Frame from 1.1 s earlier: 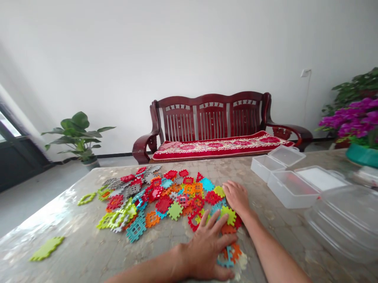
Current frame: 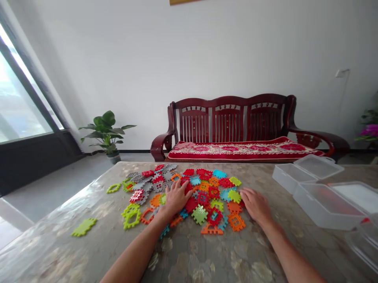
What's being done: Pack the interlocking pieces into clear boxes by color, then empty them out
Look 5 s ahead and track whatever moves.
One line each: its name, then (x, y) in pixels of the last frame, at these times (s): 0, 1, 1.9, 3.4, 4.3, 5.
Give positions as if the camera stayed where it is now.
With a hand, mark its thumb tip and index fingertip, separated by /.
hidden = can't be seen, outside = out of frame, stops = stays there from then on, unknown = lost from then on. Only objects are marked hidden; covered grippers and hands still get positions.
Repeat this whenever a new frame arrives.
pile of colorful interlocking pieces: (189, 197) (196, 198) (198, 199) (198, 204) (201, 203) (206, 206)
left hand: (192, 191)/(188, 182) (204, 193)/(205, 185) (199, 193)/(193, 175) (190, 173)/(195, 168) (208, 166)/(207, 166) (215, 172)/(213, 171)
right hand: (243, 193)/(239, 192) (231, 202)/(230, 192) (228, 182)/(232, 172) (240, 185)/(238, 183) stops

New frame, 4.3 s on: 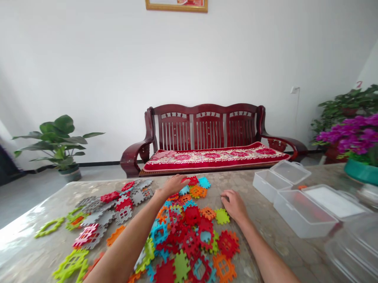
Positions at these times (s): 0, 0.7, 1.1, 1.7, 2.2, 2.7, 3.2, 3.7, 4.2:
pile of colorful interlocking pieces: (180, 228) (186, 230) (188, 231) (192, 230) (186, 230) (181, 236) (186, 233) (188, 233) (189, 239)
solid light blue piece: (204, 182) (204, 182) (204, 182) (216, 192) stops
left hand: (188, 180)/(187, 179) (196, 185)/(195, 184) (203, 183)/(201, 188) (211, 190)/(211, 189) (176, 190)/(177, 189) (171, 200)/(172, 197) (98, 234)/(94, 226) (120, 235)/(120, 222) (89, 234)/(86, 221)
right hand: (224, 198)/(220, 197) (224, 199)/(221, 197) (225, 199)/(221, 197) (225, 199)/(221, 197) (225, 199)/(221, 197) (225, 199)/(221, 197) (226, 203)/(224, 196) stops

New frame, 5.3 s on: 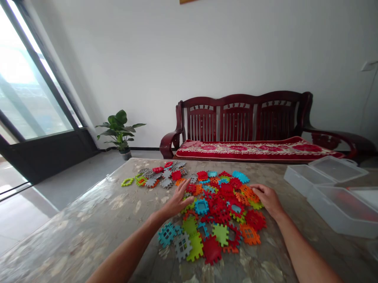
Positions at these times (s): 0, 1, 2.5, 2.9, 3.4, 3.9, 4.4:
pile of colorful interlocking pieces: (216, 211) (223, 205) (223, 203) (222, 203) (223, 207) (222, 207) (223, 204)
teal window piece: (167, 234) hidden (183, 227) stops
left hand: (193, 199)/(190, 181) (198, 215)/(200, 211) (193, 195)/(193, 181) (194, 194)/(196, 187) (183, 175)/(179, 168) (180, 179)/(178, 174) (201, 178)/(198, 176)

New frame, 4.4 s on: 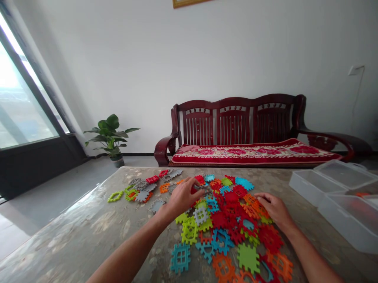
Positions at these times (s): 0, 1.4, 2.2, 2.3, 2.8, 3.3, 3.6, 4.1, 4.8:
pile of colorful interlocking pieces: (227, 222) (223, 222) (221, 221) (221, 222) (223, 222) (222, 223) (222, 222) (218, 223) (223, 225)
left hand: (201, 190)/(198, 187) (185, 184)/(186, 185) (171, 180)/(172, 180) (172, 181)/(174, 180) (197, 175)/(196, 174) (214, 182)/(213, 180) (225, 182)/(226, 181) (182, 183)/(179, 181) (199, 178)/(200, 175)

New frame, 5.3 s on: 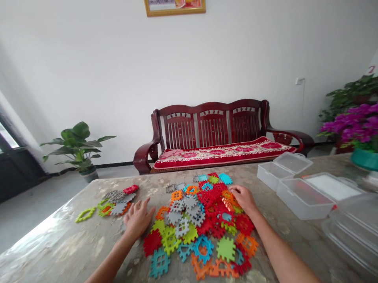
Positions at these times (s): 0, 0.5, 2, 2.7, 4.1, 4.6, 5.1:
left hand: (152, 206)/(149, 198) (159, 202)/(161, 194) unknown

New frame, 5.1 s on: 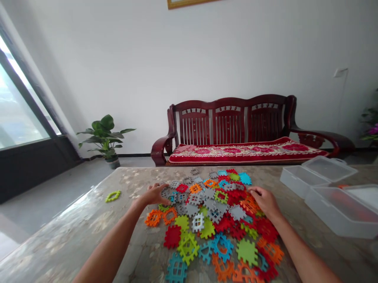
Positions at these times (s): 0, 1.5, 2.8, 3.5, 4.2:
lime green oval-hole frame piece: (113, 196) (113, 196) (111, 197) (168, 188) (174, 194)
left hand: (168, 205)/(168, 186) (169, 194)/(168, 189) (133, 190)/(124, 190) (166, 190)/(170, 184) (172, 201)/(172, 196)

